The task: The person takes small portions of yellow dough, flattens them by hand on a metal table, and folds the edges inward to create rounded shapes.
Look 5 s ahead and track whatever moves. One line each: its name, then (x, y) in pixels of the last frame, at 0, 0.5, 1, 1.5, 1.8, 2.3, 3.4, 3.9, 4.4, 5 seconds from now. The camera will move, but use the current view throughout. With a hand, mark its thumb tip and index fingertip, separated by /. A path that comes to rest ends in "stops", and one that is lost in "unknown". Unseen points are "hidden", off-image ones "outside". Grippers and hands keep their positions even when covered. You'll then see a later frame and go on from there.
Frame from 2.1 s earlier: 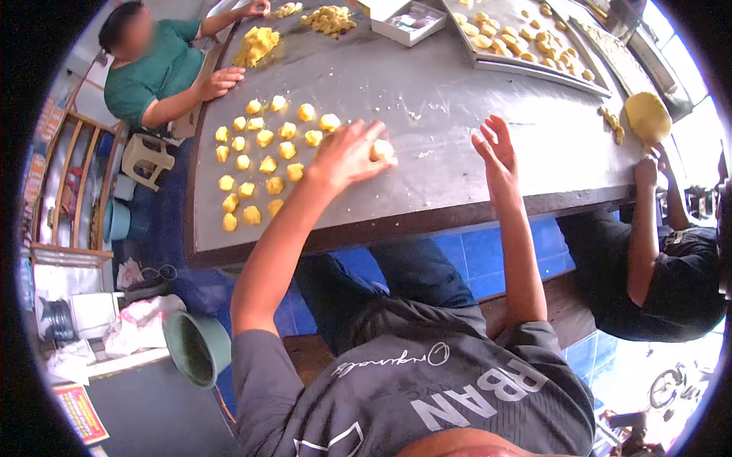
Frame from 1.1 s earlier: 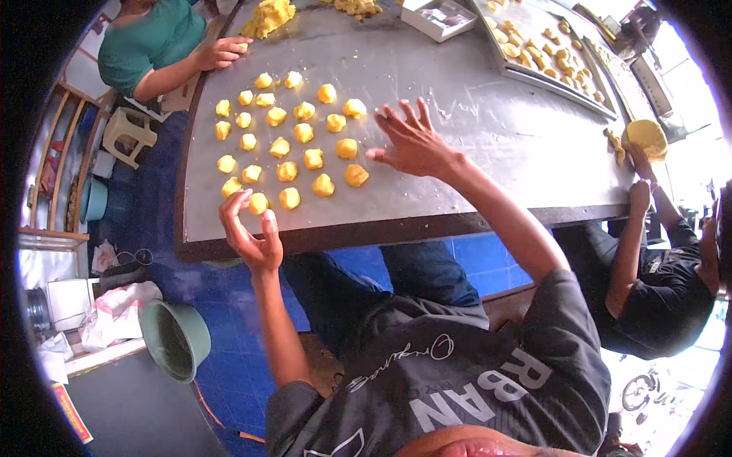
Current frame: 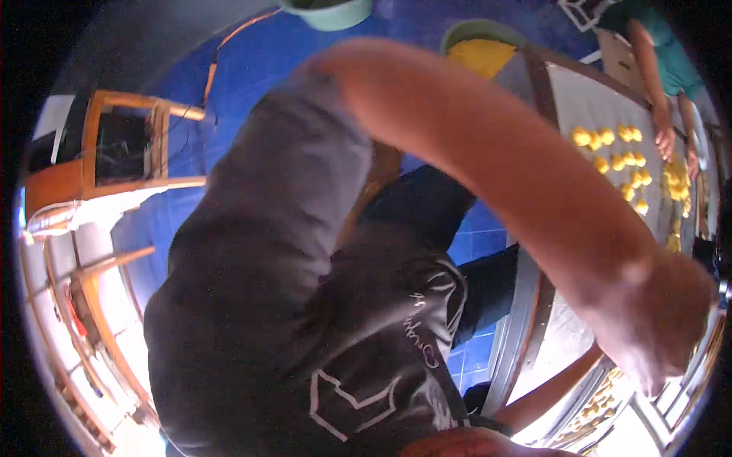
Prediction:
left hand: (652, 327)/(668, 324) (627, 305)/(653, 297) (611, 281)/(625, 275) (575, 191)/(560, 185) (569, 188)/(553, 185) (569, 193)/(553, 191) (563, 191)/(548, 190) (559, 198)/(544, 194) stops
right hand: (613, 281)/(631, 282) (617, 277)/(635, 276) (605, 250)/(630, 253) (605, 270)/(623, 275) (612, 282)/(624, 283) (609, 273)/(622, 279) (572, 298)/(596, 288) (566, 296)/(594, 291) (570, 298)/(592, 293) (573, 294)/(589, 289)

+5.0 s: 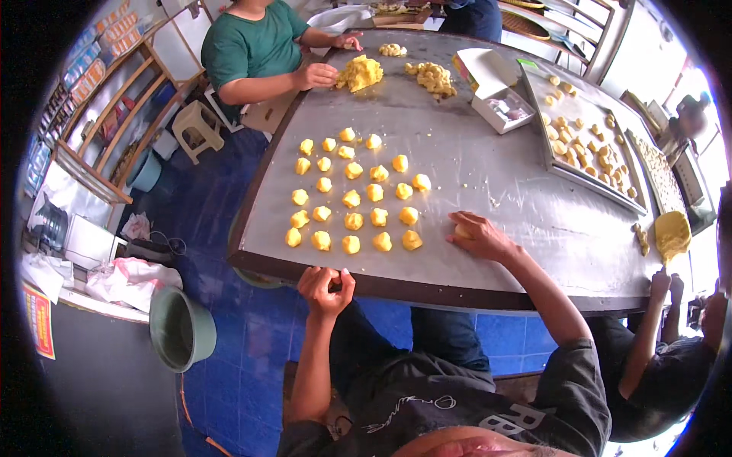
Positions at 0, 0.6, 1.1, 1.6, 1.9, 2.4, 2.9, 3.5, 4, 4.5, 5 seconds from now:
smooth pale dough ball: (463, 231) (466, 228) (468, 227) (467, 228) (467, 228) (466, 232) (467, 227) (568, 203) (600, 161) hidden hidden
yellow dough lump: (421, 183) (421, 183) (421, 183) (421, 183) (421, 183) (421, 183) (421, 183) (421, 183) (421, 183) (421, 183) (451, 189)
right hand: (450, 242)/(452, 216) (456, 242)/(460, 222) (456, 243)/(457, 209) (459, 242)/(459, 206) (461, 240)/(466, 203) (458, 246)/(459, 212) (464, 229)/(463, 217) (582, 195)/(566, 192) (595, 157)/(600, 161) (470, 161)/(465, 136) (449, 204)/(442, 191)

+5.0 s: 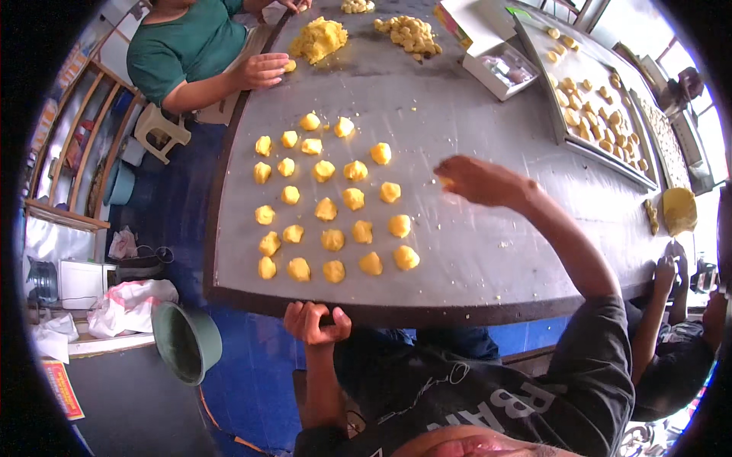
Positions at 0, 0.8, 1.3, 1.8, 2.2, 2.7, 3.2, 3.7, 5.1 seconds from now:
pale dough wrapper piece: hidden hidden hidden outside (508, 203) (501, 213) (495, 223) (495, 229) (497, 232)
right hand: (444, 197)/(434, 179) (415, 30)/(416, 23) (431, 12)/(436, 8) outside (502, 207)/(497, 199) (478, 182)/(504, 145) (469, 178)/(492, 140) (467, 189)/(488, 151) (478, 183)/(502, 149)

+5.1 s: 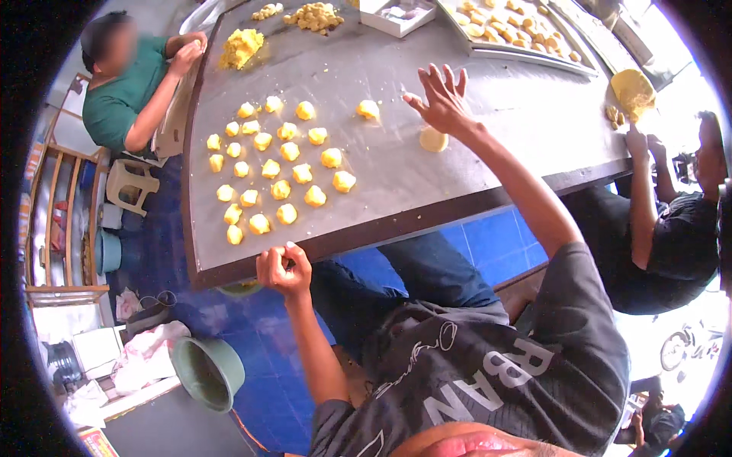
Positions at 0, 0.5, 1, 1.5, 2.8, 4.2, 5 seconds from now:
yellow dough lump: (367, 110) (367, 110) (367, 110) (367, 110) (367, 110) (367, 110) (354, 206)
pale dough wrapper piece: (433, 139) (433, 139) (432, 145) (433, 140) (433, 140) (358, 210) (354, 214)
left hand: (288, 242)/(291, 260) (288, 242)/(290, 261) (287, 242)/(290, 259) (289, 241)/(292, 258) (291, 243)/(291, 259) (385, 194)/(379, 187) (381, 189)/(373, 191)
right hand: (402, 108)/(417, 74) (383, 116)/(395, 85) (392, 113)/(403, 82) (430, 127)/(428, 117) (434, 132)/(416, 106) (361, 189)/(345, 165) (361, 224)/(347, 196)

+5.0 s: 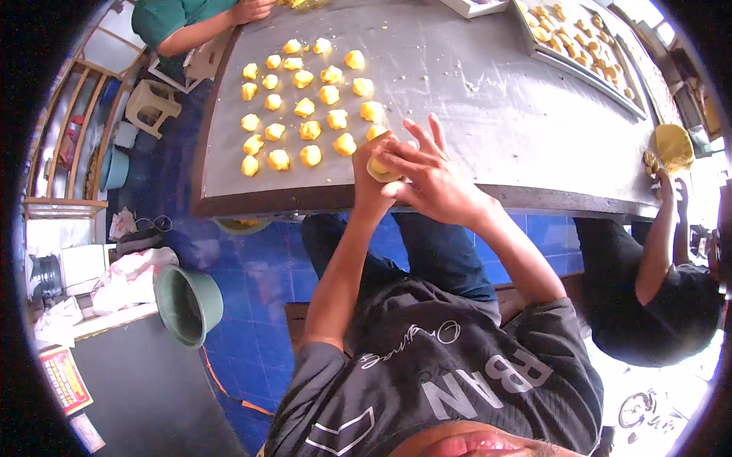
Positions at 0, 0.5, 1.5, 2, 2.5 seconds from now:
yellow dough lump: (382, 163) (394, 164) (399, 170) (400, 166) (390, 160)
pale dough wrapper piece: (381, 171) (390, 174) (397, 178) (398, 175) (384, 171)
right hand: (386, 183)/(379, 151) (386, 174)/(393, 130) (393, 169)/(404, 120) (393, 172)/(412, 121) (404, 175)/(417, 106)

